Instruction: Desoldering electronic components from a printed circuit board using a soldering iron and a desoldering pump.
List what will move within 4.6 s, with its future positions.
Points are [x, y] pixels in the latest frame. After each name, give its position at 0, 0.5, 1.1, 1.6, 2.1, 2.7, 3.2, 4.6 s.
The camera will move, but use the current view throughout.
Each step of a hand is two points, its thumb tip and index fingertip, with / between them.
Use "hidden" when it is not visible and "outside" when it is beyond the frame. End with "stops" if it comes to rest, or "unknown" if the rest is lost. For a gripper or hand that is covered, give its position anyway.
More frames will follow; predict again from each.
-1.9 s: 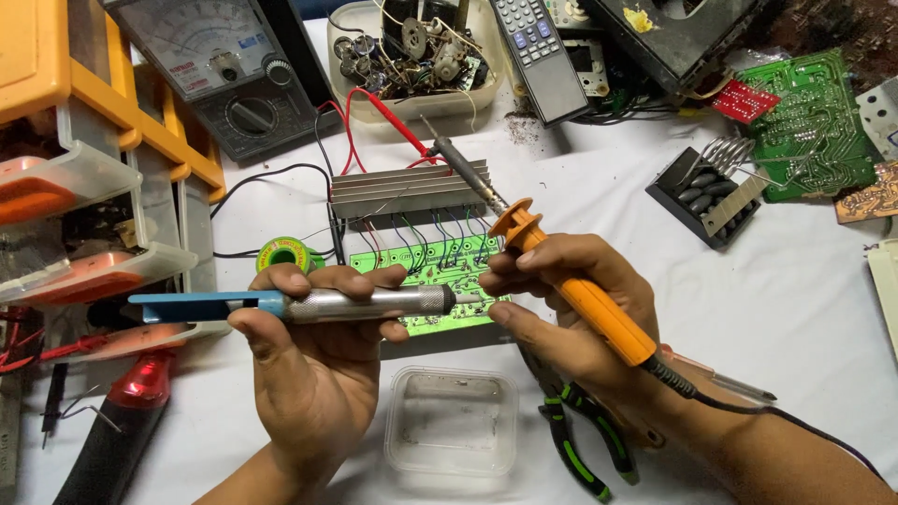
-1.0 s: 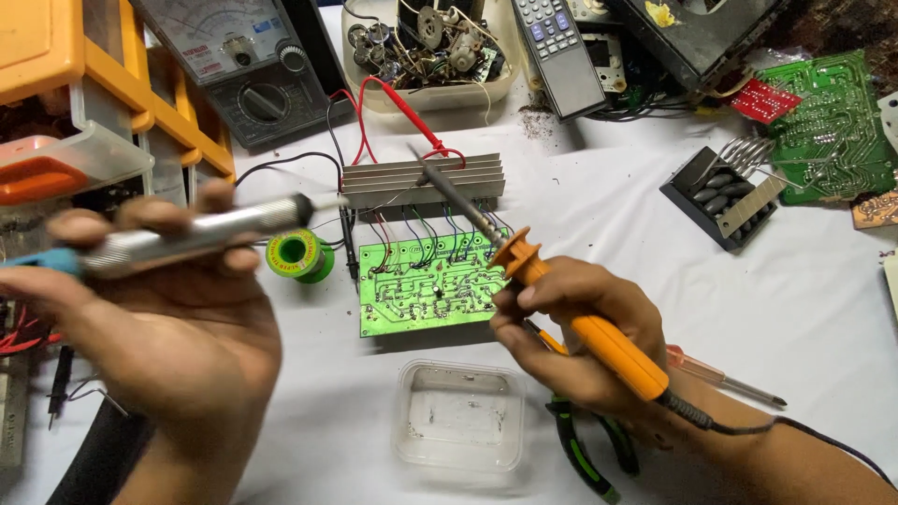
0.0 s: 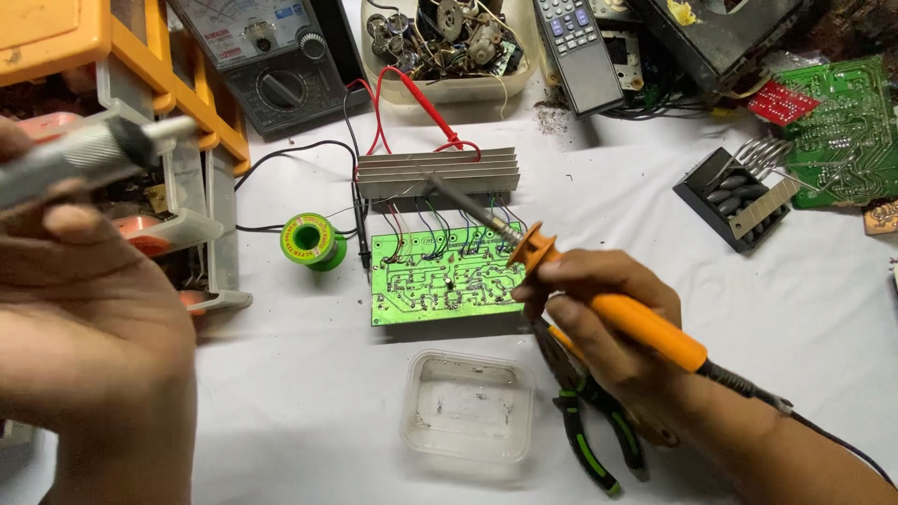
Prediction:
orange soldering iron: [575, 281] [620, 243] [601, 270] [593, 276] [591, 274] [589, 276] [589, 276] [610, 262]
blue and silver desoldering pump: [35, 171] [307, 293] [338, 295] [366, 318] [371, 325] [384, 355] [394, 373] [278, 281]
left hand: outside/[24, 143] [299, 324]/[322, 277] [337, 321]/[355, 284] [378, 345]/[388, 308] [384, 355]/[394, 319] [404, 395]/[413, 342] [421, 415]/[421, 359] [188, 346]/[259, 274]
right hand: [557, 306]/[550, 275] [648, 231]/[617, 229] [619, 240]/[599, 267] [607, 247]/[588, 271] [605, 246]/[585, 270] [605, 248]/[585, 271] [605, 247]/[585, 271] [626, 234]/[607, 258]

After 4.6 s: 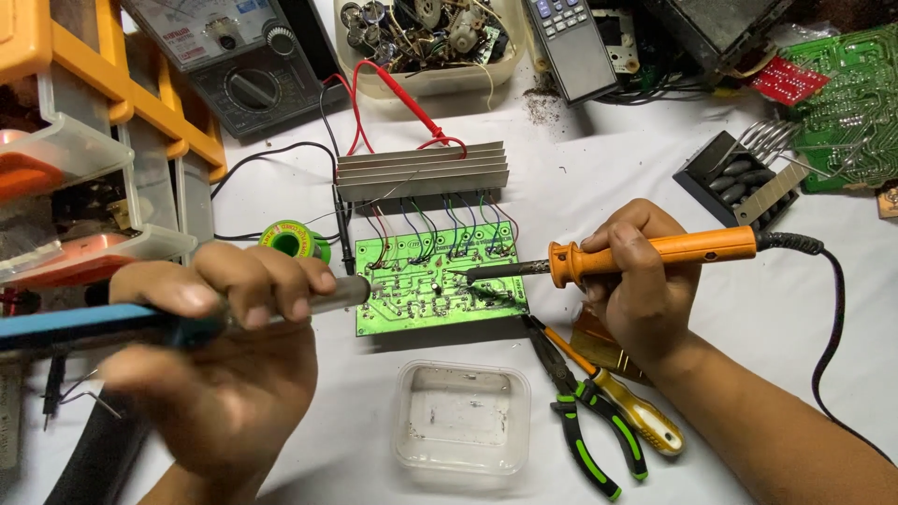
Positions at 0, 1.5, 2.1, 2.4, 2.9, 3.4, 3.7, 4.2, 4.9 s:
orange soldering iron: [603, 261] [586, 272] [581, 270] [581, 270] [581, 270] [582, 269] [582, 269] [616, 243] [617, 243]
blue and silver desoldering pump: [217, 317] [342, 353] [374, 402] [375, 402] [382, 403] [393, 410] [410, 414] [341, 414] [319, 401]
left hand: [100, 407]/[199, 308] [356, 398]/[346, 335] [401, 447]/[380, 395] [400, 448]/[383, 399] [406, 452]/[386, 400] [420, 455]/[396, 406] [439, 459]/[408, 415] [351, 489]/[327, 449] [279, 444]/[331, 407]
right hand: [620, 231]/[601, 257] [603, 239]/[583, 265] [594, 240]/[577, 266] [595, 239]/[576, 265] [594, 241]/[578, 267] [594, 239]/[577, 266] [594, 241]/[577, 265] [639, 212]/[617, 240] [637, 213]/[617, 239]

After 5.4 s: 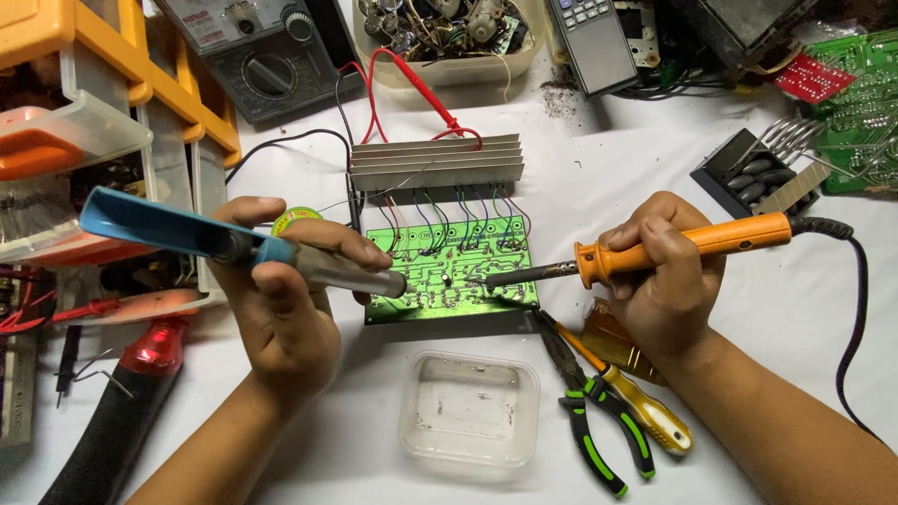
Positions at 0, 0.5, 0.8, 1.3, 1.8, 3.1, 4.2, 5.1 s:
orange soldering iron: [627, 258] [632, 253] [637, 251] [651, 242] [654, 241] [611, 268] [599, 270] [601, 270]
blue and silver desoldering pump: [288, 258] [169, 273] [212, 316] [263, 357] hidden [257, 356] stops
left hand: [264, 275]/[277, 220] [114, 297]/[149, 221] [257, 321]/[226, 268] [301, 358]/[273, 308] [395, 193]/[392, 174] [414, 295]/[409, 306] [422, 304]/[413, 303] [425, 299]/[411, 304]
right hand: [655, 227]/[630, 253] [658, 224]/[635, 251] [664, 222]/[637, 248] [678, 207]/[651, 236] [682, 204]/[645, 232] [633, 243]/[612, 262] [621, 245]/[600, 263] [620, 247]/[600, 264]

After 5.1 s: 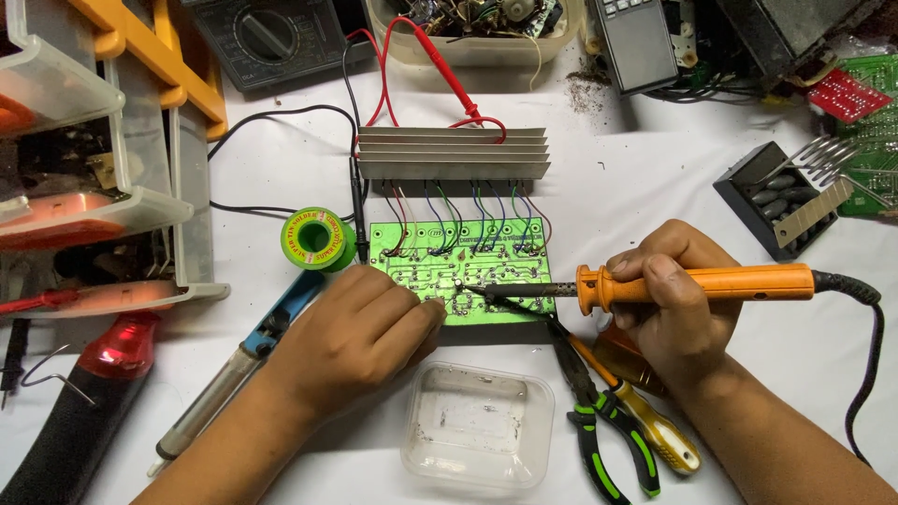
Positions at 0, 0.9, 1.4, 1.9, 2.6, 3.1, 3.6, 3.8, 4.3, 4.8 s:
left hand: [441, 310]/[425, 314] [417, 296]/[395, 317] [417, 297]/[394, 318] [417, 299]/[390, 320] [410, 291]/[407, 307] stops

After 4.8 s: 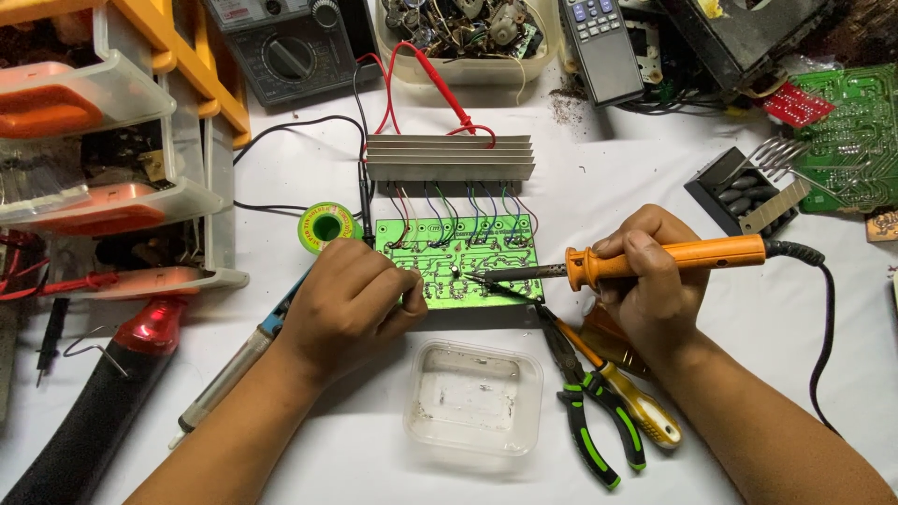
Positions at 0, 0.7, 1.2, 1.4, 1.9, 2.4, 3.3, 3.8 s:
orange soldering iron: [615, 265] outside outside outside outside outside outside outside
left hand: [410, 270]/[409, 287] [396, 254]/[387, 263] [399, 251]/[391, 258] [397, 254]/[389, 261] [395, 253]/[389, 262] [397, 253]/[389, 260] [396, 252]/[388, 261] [386, 250]/[377, 261]
right hand: [630, 240]/[609, 261] outside unknown

